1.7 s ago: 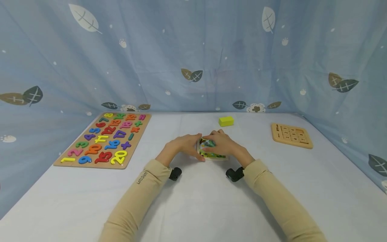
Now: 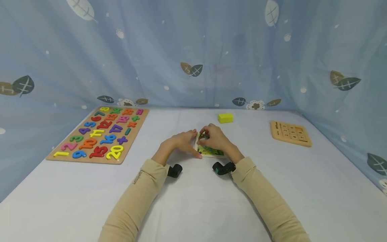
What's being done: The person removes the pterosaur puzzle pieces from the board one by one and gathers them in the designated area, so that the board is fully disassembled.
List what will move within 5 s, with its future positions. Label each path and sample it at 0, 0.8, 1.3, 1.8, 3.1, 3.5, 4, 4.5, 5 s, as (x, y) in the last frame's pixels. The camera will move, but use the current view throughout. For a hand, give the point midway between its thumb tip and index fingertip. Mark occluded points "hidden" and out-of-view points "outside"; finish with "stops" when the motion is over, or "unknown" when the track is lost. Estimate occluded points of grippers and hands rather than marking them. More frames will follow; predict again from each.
puzzle piece with brown tree: (204, 134) (215, 129) (230, 129) (232, 134) (232, 138) stops
right hand: (198, 139) (209, 130) (227, 131) (229, 136) (231, 137) (227, 135) (211, 136) (205, 140) (206, 138)

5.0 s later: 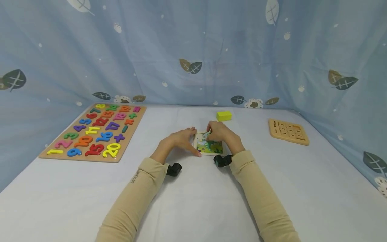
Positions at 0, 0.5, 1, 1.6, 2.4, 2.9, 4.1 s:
puzzle piece with pterosaur head: (207, 135) (207, 135) (207, 132) (216, 131) (238, 132) (244, 135) (243, 136)
right hand: (205, 136) (205, 137) (205, 135) (213, 134) (238, 134) (245, 135) (240, 133)

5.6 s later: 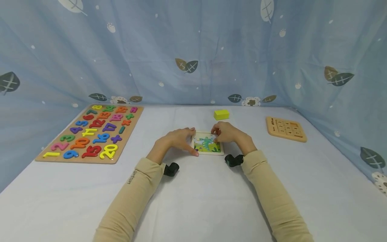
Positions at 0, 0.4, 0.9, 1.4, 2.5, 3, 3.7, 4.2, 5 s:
pale puzzle piece with red spot: (216, 136) (216, 134) (216, 134) (216, 132) (235, 128) (248, 130) (255, 134) stops
right hand: (211, 138) (212, 139) (211, 137) (211, 136) (231, 128) (244, 130) (254, 134) (253, 136) (254, 131)

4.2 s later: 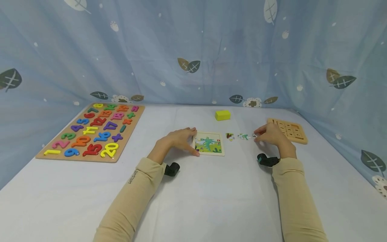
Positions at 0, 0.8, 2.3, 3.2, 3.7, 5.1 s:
light blue puzzle piece: (200, 143) (200, 143) (201, 140) (202, 138) (201, 138) (227, 134)
right hand: (254, 137) (255, 132) (197, 145) (198, 142) (200, 144) (224, 139)

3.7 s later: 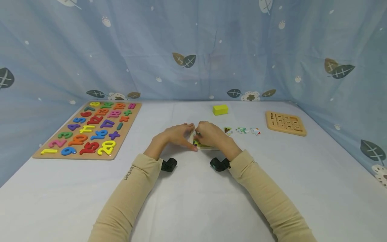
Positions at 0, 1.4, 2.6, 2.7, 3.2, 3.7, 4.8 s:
light blue puzzle piece: (198, 133) (224, 129) (230, 138) (229, 138) hidden hidden hidden
right hand: (197, 139) (221, 134) (227, 143) (226, 142) (209, 136) (201, 140) (202, 137)

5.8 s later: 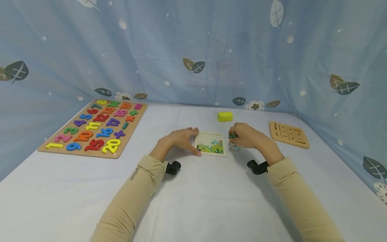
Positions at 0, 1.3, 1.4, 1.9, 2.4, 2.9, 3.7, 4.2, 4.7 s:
puzzle piece with teal pterosaur body: (233, 136) (247, 147) (247, 146) (247, 147) (247, 151) stops
right hand: (228, 140) (242, 151) (242, 151) (243, 151) (240, 145) (226, 141) (212, 143) stops

